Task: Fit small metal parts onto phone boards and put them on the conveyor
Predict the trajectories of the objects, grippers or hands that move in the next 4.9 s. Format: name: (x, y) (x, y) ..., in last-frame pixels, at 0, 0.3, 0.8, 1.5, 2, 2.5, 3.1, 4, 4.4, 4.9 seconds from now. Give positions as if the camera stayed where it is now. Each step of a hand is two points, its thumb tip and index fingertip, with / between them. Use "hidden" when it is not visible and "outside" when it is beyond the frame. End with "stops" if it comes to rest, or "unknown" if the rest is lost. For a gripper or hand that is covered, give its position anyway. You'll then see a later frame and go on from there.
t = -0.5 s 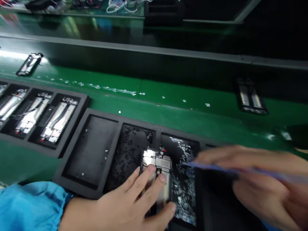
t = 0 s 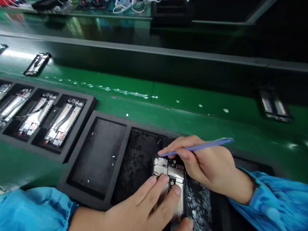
blue-purple tweezers: (197, 148) (202, 153) (208, 156) (191, 142) (169, 148) (167, 151) (205, 144) (206, 147) (212, 147) (257, 128)
left hand: (171, 226)/(191, 215) (169, 226)/(190, 216) (168, 224)/(190, 215) (168, 224)/(184, 212) (174, 230)/(191, 220) outside/(190, 222) (152, 158)/(148, 156) (164, 159)/(164, 157) (168, 160)/(165, 157) (160, 161)/(164, 156)
right hand: (178, 149)/(168, 153) (175, 152)/(168, 153) (179, 155)/(169, 153) (175, 144)/(166, 142) (157, 150)/(152, 155) (155, 153)/(155, 163) (187, 144)/(182, 154) (193, 148)/(185, 158) (197, 149)/(187, 159) (230, 129)/(219, 147)

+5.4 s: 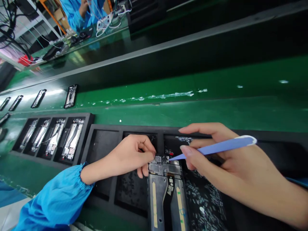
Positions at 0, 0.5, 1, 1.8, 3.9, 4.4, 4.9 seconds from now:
blue-purple tweezers: (213, 149) (217, 147) (221, 144) (227, 127) (221, 172) (216, 174) (219, 176)
left hand: (154, 159)/(154, 156) (155, 158)/(154, 157) (153, 158)/(154, 157) (170, 155)/(170, 155) unknown
right hand: (182, 148)/(178, 134) (186, 142)/(184, 134) (190, 137)/(188, 130) (197, 131)/(197, 135) (202, 154)/(193, 154) (204, 162)/(193, 159) (204, 164)/(191, 165)

